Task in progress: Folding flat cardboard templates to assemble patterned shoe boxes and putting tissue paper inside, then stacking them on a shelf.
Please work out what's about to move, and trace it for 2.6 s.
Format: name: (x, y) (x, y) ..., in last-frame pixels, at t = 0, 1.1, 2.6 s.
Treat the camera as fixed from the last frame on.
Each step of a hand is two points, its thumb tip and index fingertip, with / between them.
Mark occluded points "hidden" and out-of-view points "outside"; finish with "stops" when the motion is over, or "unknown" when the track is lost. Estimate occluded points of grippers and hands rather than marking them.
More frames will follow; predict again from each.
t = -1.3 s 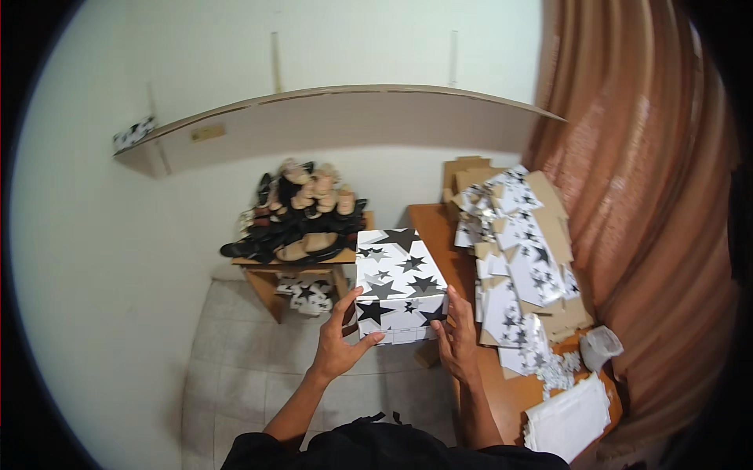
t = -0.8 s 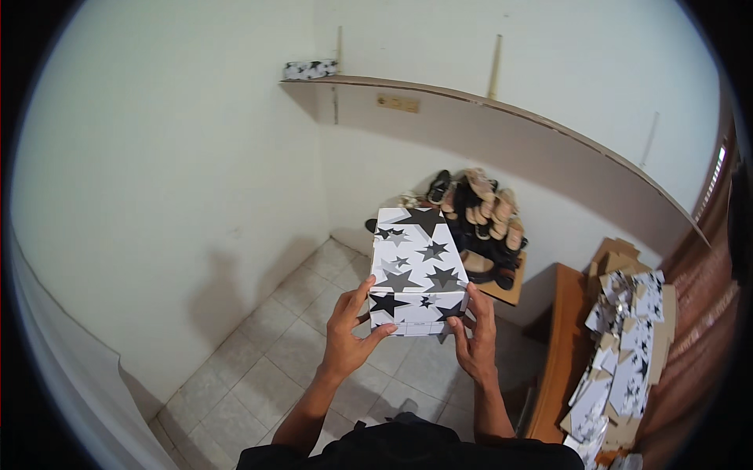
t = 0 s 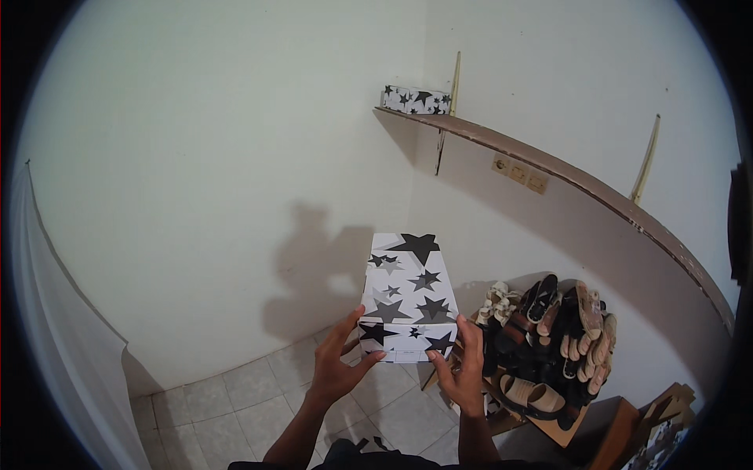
white shoe box with black stars: (407, 297) (326, 89) (361, 75)
left hand: (384, 358)/(358, 307) (310, 112)/(304, 92) (356, 80)/(355, 64)
right hand: (430, 354)/(458, 318) (327, 114)/(336, 93) (367, 80)/(375, 68)

